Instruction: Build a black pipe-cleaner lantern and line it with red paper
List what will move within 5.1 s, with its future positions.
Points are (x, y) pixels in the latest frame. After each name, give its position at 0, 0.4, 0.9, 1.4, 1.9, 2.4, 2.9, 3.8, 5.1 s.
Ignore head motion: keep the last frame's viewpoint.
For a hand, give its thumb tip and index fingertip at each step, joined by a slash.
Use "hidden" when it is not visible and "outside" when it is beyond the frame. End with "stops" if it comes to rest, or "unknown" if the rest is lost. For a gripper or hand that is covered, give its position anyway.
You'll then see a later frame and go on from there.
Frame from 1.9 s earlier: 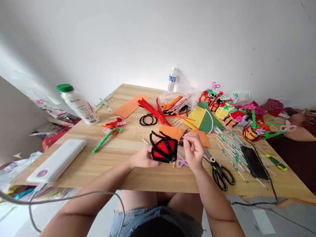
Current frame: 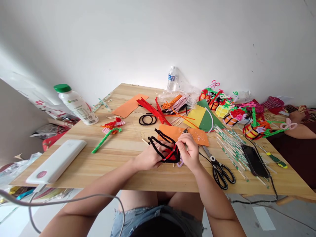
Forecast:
black and red pipe-cleaner lantern frame: (168, 151) (169, 151) (173, 161) (174, 169) (175, 170) (171, 156) (164, 144) (175, 136) (163, 132)
left hand: (167, 158)/(175, 155) (165, 158)/(175, 155) (169, 166)/(179, 167) (170, 175)/(178, 173) (170, 175)/(180, 174) (170, 171)/(175, 168) (162, 146)/(167, 143) (166, 147)/(163, 148) (158, 134)/(157, 142)
right hand: (179, 142)/(177, 146) (184, 139)/(185, 141) (192, 134)/(188, 142) (175, 146)/(170, 137) (193, 133)/(193, 131) (194, 130)/(195, 129) (177, 141)/(173, 134) (184, 134)/(183, 130) (177, 136)/(180, 141)

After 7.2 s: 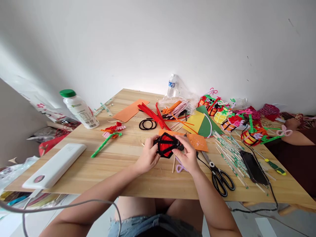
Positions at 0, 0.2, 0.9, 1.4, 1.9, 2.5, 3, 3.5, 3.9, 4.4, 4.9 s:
black and red pipe-cleaner lantern frame: (167, 145) (167, 144) (167, 142) (166, 149) (167, 154) stops
left hand: (160, 151)/(165, 144) (159, 149)/(162, 147) (152, 139)/(155, 141) (161, 149)/(159, 152) (166, 155)/(163, 157) (167, 157)/(163, 158) (166, 158)/(163, 159) (167, 158)/(163, 160) (167, 160)/(163, 161) (165, 152)/(166, 154) (155, 143)/(156, 144)
right hand: (173, 149)/(175, 136) (173, 149)/(175, 139) (174, 149)/(175, 140) (165, 156)/(162, 150) (168, 156)/(164, 157) (170, 157)/(167, 157) (168, 158)/(166, 161) (168, 158)/(168, 162) (171, 157)/(170, 160) (194, 139)/(193, 143) (190, 138)/(190, 136)

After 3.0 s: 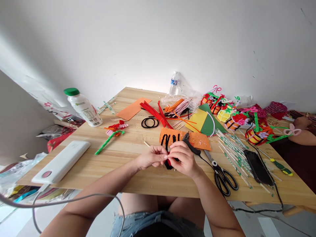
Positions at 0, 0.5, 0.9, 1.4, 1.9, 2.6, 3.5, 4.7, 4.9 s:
black and red pipe-cleaner lantern frame: (169, 151) (169, 151) (169, 151) (169, 151) (169, 151) (169, 151) (169, 151) (165, 155) (165, 156)
black pipe-cleaner ring: (149, 122) (149, 122) (149, 122) (149, 122) (149, 122) (149, 122) (171, 146) (181, 149) (182, 150)
left hand: (168, 156)/(165, 158) (169, 157)/(165, 158) (169, 158)/(165, 159) (167, 151)/(168, 152) (157, 141)/(158, 143) (145, 130)/(147, 128) (162, 146)/(163, 147) (162, 143)/(162, 146) (163, 153)/(169, 153)
right hand: (170, 157)/(168, 159) (170, 157)/(170, 160) (173, 156)/(172, 159) (197, 137)/(196, 142) (193, 137)/(193, 135) (191, 136)/(194, 139) (177, 149)/(173, 143) unknown

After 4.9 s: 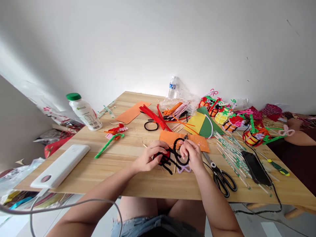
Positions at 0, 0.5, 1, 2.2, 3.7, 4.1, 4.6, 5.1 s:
black and red pipe-cleaner lantern frame: (164, 158) (165, 156) (166, 155) (164, 154) (162, 150) (163, 152) (164, 153) (162, 154)
black pipe-cleaner ring: (181, 151) (179, 163) (169, 151) (176, 152) (164, 149) (163, 150) (164, 150) (162, 152)
left hand: (162, 155)/(168, 155) (157, 152)/(166, 154) (162, 155)/(164, 162) (168, 163)/(169, 142) (159, 148)/(160, 136) (161, 147)/(159, 138) (160, 146)/(164, 140) (158, 147)/(163, 138)
right hand: (184, 141)/(179, 144) (177, 151)/(176, 156) (176, 146)/(173, 147) (174, 147)/(175, 150) (171, 147)/(171, 143) (173, 147)/(172, 143) (173, 148)/(173, 142) (170, 150)/(170, 145)

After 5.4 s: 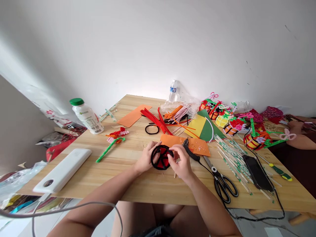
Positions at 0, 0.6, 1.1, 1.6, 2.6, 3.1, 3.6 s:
black and red pipe-cleaner lantern frame: (162, 159) (163, 159) (165, 160) (166, 163) (166, 163) (167, 165) (167, 168)
black pipe-cleaner ring: (161, 157) (162, 157) (165, 159) (167, 162) (166, 163) (168, 166) (168, 169)
left hand: (159, 152)/(163, 141) (158, 153)/(162, 141) (160, 154)/(165, 142) (163, 155)/(169, 148) (163, 155)/(167, 150) (164, 157)/(170, 151) (164, 156)/(170, 152)
right hand: (170, 155)/(169, 151) (171, 154)/(170, 151) (172, 154)/(170, 150) (170, 153)/(166, 148) (169, 153)/(166, 150) (169, 152)/(171, 157) (167, 154)/(168, 159)

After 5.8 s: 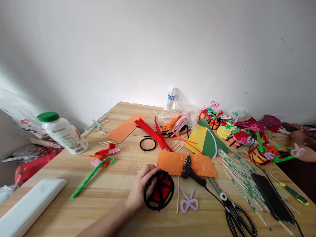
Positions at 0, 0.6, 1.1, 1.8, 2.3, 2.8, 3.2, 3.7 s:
black and red pipe-cleaner lantern frame: (160, 189) (162, 183) (165, 179) (165, 183) (167, 184) (163, 186) stops
black pipe-cleaner ring: (159, 191) (161, 184) (163, 179) (165, 182) (167, 182) (161, 185) stops
left hand: (155, 174)/(163, 168) (156, 173)/(162, 166) (159, 170)/(163, 168) (160, 171)/(165, 167) (161, 172)/(166, 166) (159, 172)/(164, 168) stops

